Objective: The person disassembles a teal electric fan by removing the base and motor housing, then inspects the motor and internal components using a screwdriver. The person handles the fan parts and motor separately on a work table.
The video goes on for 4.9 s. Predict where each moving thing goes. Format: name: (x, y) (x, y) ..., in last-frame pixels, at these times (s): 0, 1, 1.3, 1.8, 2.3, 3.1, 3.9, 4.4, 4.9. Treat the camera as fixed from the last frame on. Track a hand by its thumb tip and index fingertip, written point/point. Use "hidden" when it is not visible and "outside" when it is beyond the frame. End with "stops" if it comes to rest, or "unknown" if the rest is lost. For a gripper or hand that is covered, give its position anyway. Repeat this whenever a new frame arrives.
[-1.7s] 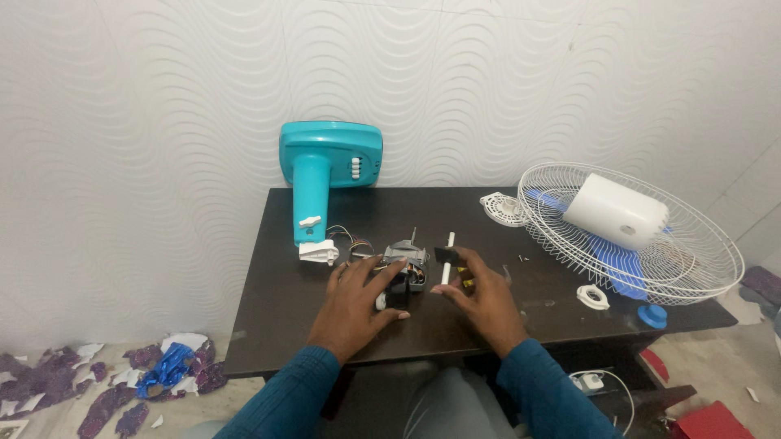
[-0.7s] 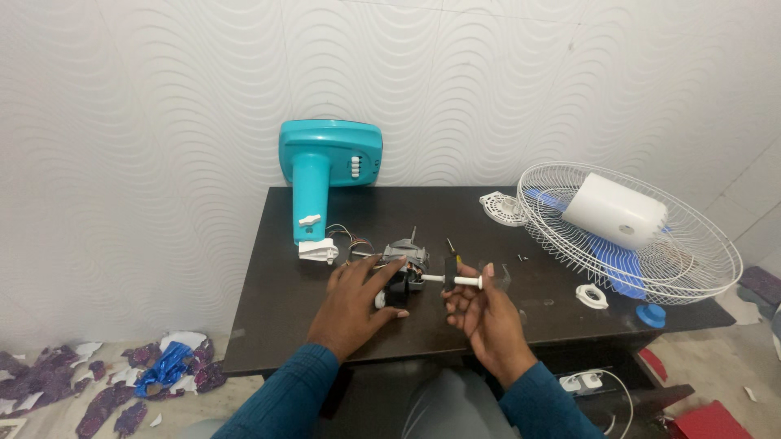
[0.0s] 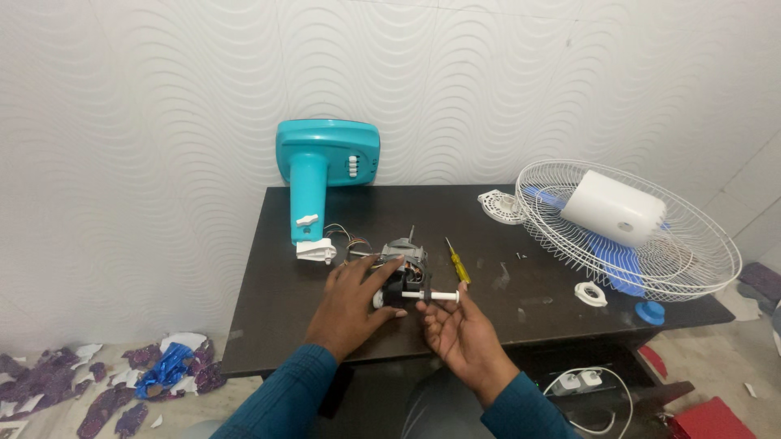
grey fan motor with black gearbox: (400, 267) (400, 267) (401, 267) (402, 266) (401, 266) (397, 266) (393, 264) (383, 252) (385, 252)
white oscillation pin with black gearbox cover: (431, 295) (423, 295) (426, 293) (427, 294) (425, 289) (411, 291) (407, 287) (398, 273) (399, 273)
left hand: (405, 314)/(399, 258) (404, 314)/(397, 258) (405, 313)/(399, 257) (405, 311)/(398, 255) (405, 315)/(397, 258) (404, 315)/(395, 258) (400, 310)/(388, 254) (388, 294)/(376, 243) (384, 292)/(374, 256)
right hand: (463, 285)/(430, 297) (455, 279)/(429, 285) (457, 279)/(432, 303) (457, 282)/(440, 292) (457, 276)/(440, 286) (431, 281)/(418, 288) (419, 290)/(415, 287) (403, 277)/(398, 280) (393, 290)/(400, 279)

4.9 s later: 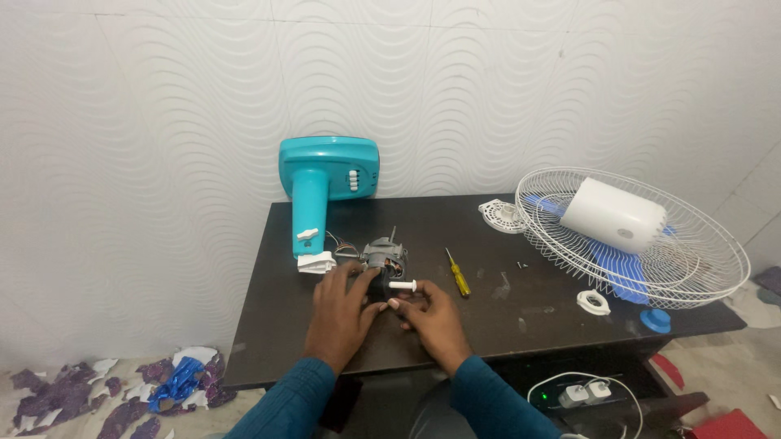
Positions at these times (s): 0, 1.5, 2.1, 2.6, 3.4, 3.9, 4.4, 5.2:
white oscillation pin with black gearbox cover: (399, 285) (395, 289) (389, 291) (392, 292) (393, 293) (393, 290) (388, 292) (376, 290)
left hand: (383, 304)/(373, 269) (394, 307)/(370, 273) (376, 292)/(365, 271) (381, 293)/(367, 269) (382, 295)/(366, 271) (385, 297)/(368, 271) (377, 295)/(364, 270) (367, 288)/(357, 255)
right hand: (393, 302)/(400, 290) (394, 313)/(388, 298) (395, 312)/(388, 298) (392, 308)/(385, 300) (398, 308)/(393, 297) (390, 316)/(385, 301) (389, 316)/(385, 286) (376, 316)/(377, 278)

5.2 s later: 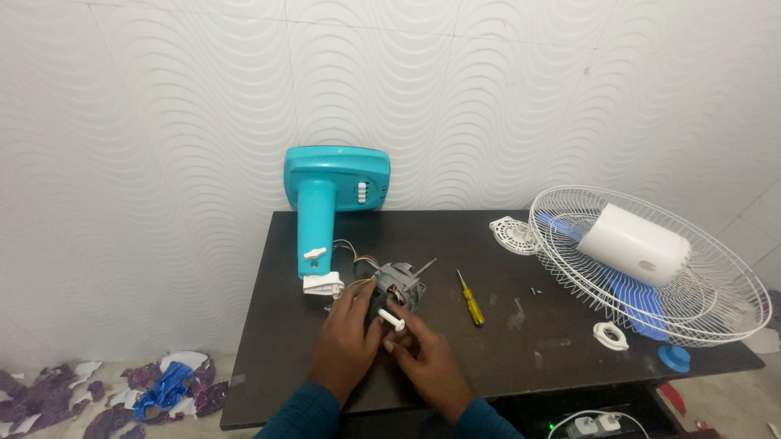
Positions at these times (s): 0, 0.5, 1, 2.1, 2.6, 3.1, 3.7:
right hand: (388, 347)/(389, 304) (387, 349)/(388, 301) (390, 348)/(392, 301) (395, 335)/(396, 313) (462, 291)/(463, 283) (406, 323)/(399, 311) (471, 293)/(471, 288)

